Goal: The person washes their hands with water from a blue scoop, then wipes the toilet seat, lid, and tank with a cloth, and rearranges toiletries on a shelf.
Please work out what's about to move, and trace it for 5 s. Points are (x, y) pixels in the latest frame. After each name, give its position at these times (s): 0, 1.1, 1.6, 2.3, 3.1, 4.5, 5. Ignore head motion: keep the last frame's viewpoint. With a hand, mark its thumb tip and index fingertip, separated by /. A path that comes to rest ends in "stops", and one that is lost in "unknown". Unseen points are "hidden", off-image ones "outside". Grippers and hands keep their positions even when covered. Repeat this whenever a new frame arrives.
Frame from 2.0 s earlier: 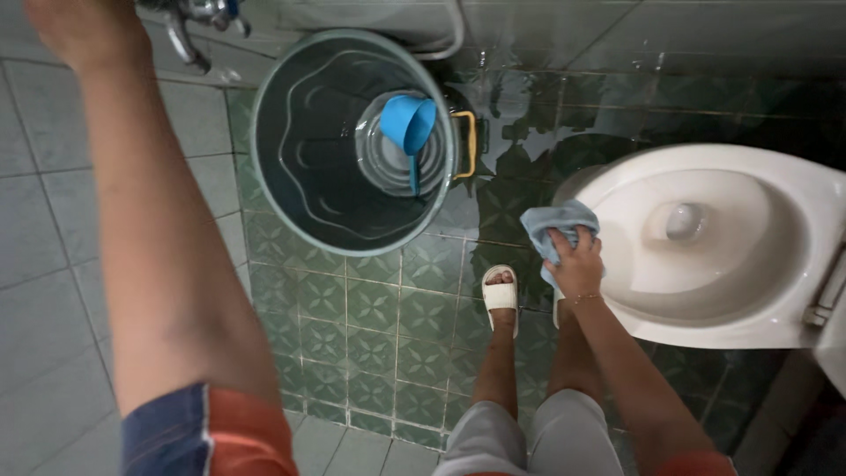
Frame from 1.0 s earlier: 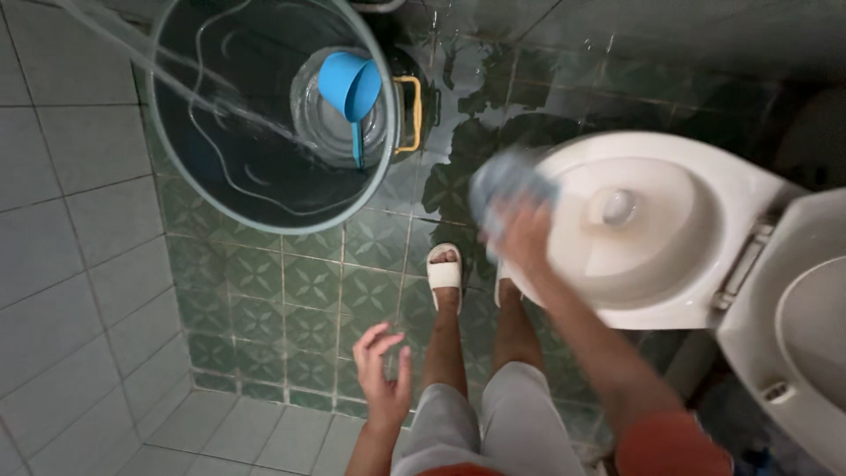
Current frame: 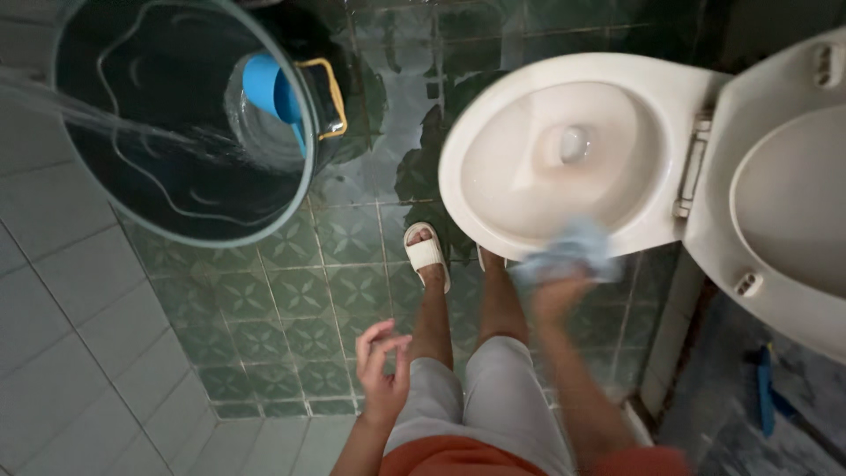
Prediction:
light blue cloth: (571, 254) (467, 204) (600, 374) (602, 361) (602, 70) (538, 259) (567, 276)
white toilet seat: (780, 198) (780, 198) outside (588, 177) (546, 151) stops
white toilet lid: (797, 205) (797, 205) (797, 205) (797, 205) (797, 205) (797, 205) outside
left hand: (405, 344)/(406, 339) (410, 335)/(411, 330) outside (510, 277)/(480, 250) (430, 229)/(418, 214) (437, 261)/(434, 246) outside
right hand: (542, 254)/(564, 241) (474, 235)/(474, 206) (610, 365)/(621, 349) (609, 371)/(622, 342) (581, 111)/(608, 83) (551, 279)/(553, 256) (587, 303)/(595, 276)

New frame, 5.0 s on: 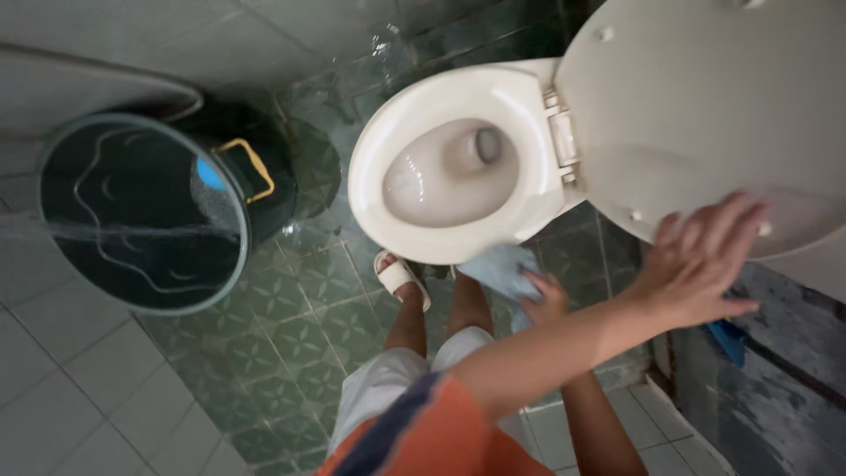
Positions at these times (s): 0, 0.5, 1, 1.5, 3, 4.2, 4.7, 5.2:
light blue cloth: (502, 275) (602, 314) (445, 236) (468, 206) (420, 318) stops
white toilet lid: (707, 119) (509, 173) (409, 316) stops
white stick with gold end: hidden hidden hidden hidden (831, 202) outside hidden hidden
left hand: (747, 294)/(754, 203) (542, 292)/(491, 260) (403, 272)/(401, 266) (366, 293)/(365, 287) (287, 373)/(284, 360) outside unknown
right hand: (523, 299)/(523, 270) (613, 339)/(625, 311) (411, 277)/(387, 253) (410, 237)/(400, 218) (727, 281)/(794, 277) outside unknown

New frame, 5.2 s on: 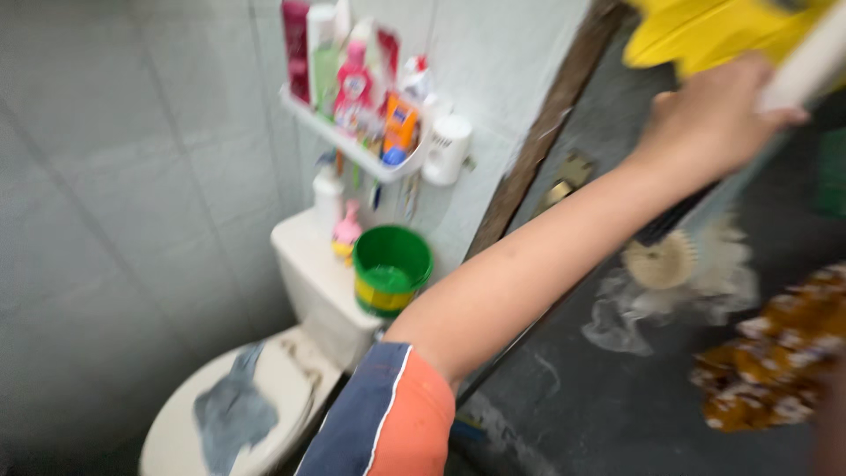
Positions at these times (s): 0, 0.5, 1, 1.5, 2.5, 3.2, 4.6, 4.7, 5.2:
small green and yellow bucket: (390, 270) (390, 270) (356, 340) outside outside outside outside outside outside
blue water scoop: (52, 449) (52, 449) (52, 449) (52, 449) (52, 449) (74, 434) outside outside (21, 450)
left hand: (798, 117)/(764, 83) (382, 238)/(379, 211) (168, 460)/(179, 446) outside outside outside outside outside outside

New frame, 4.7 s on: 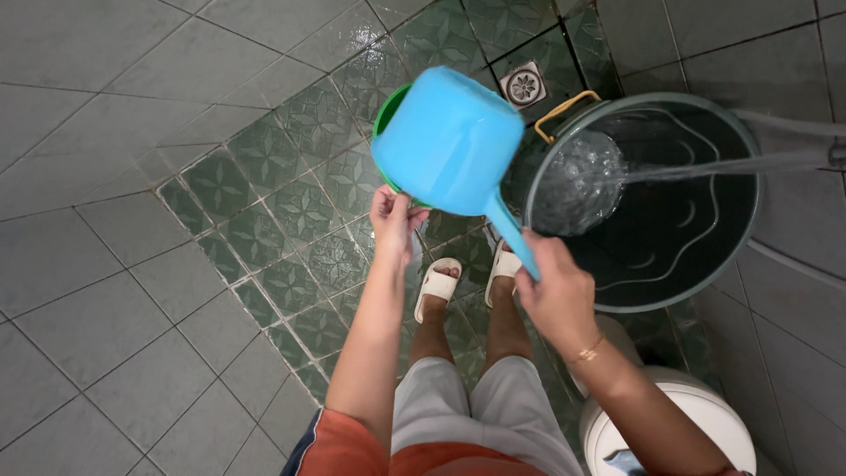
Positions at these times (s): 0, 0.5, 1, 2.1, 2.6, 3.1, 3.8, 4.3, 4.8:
light blue cloth: (627, 463) (627, 463) (627, 463) (627, 463) outside outside outside outside outside
small green and yellow bucket: (393, 116) (402, 157) (518, 12) (554, 369) outside outside outside outside outside
blue water scoop: (449, 143) (628, 227) (643, 225) (622, 211) stops
left hand: (406, 189)/(403, 188) (423, 195)/(400, 201) (476, 81)/(476, 64) (440, 329)/(433, 325) (536, 421)/(530, 415) outside outside/(651, 474) outside outside
right hand: (523, 268)/(527, 233) (623, 284)/(624, 283) (623, 289)/(631, 283) (621, 411)/(642, 407) outside outside outside outside outside

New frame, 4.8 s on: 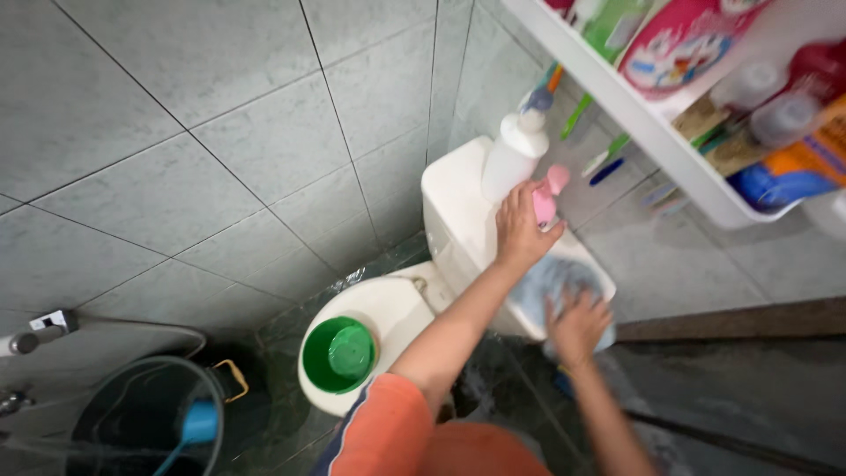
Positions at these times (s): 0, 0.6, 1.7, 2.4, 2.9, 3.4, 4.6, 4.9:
light blue cloth: (558, 291) (549, 303) (506, 307) (510, 322) (475, 225) (587, 287) (534, 280) (528, 152)
pink duck bottle: (543, 204) (533, 246) (491, 219) (482, 240) (393, 291) (391, 264) (346, 277) (353, 296)
white pump bottle: (513, 155) (513, 155) (522, 196) (513, 204) (394, 255) (393, 241) (368, 253) (376, 277)
left hand: (558, 229)/(537, 187) (546, 233)/(528, 213) (542, 171)/(513, 145) (515, 171)/(508, 192) (400, 247)/(397, 266) (380, 229)/(384, 255) (365, 254)/(372, 277) (371, 270)/(377, 296)
right hand: (553, 297)/(572, 284) (552, 306)/(567, 298) (494, 315)/(507, 296) (502, 332)/(511, 311) (463, 228)/(469, 210) (575, 284)/(593, 272) (525, 291)/(525, 284) (512, 179)/(527, 161)

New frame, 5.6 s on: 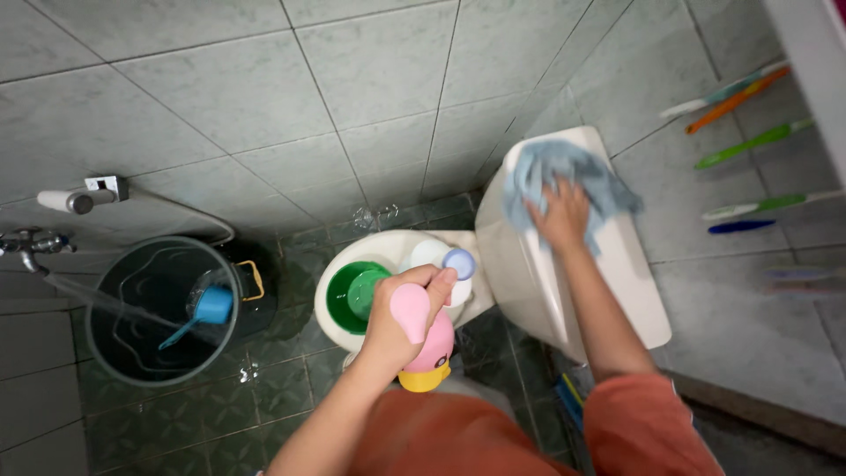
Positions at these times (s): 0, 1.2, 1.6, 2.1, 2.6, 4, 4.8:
light blue cloth: (566, 185) (574, 300) (573, 294) (563, 290) (566, 284) (614, 317) (614, 317)
pink duck bottle: (424, 344) (570, 140) (555, 130) (571, 216) (590, 168) (598, 193) (598, 193)
white pump bottle: (443, 268) (647, 98) (639, 103) (613, 117) stops
left hand: (452, 275)/(447, 299) (664, 39)/(649, 74) (661, 65)/(635, 63) (630, 223)/(613, 191) (605, 204)/(577, 150) (476, 242)/(472, 207) (832, 62)/outside
right hand: (531, 206)/(546, 188) (557, 321)/(575, 313) (555, 319)/(571, 311) (547, 313)/(565, 303) (548, 310)/(567, 301) outside outside

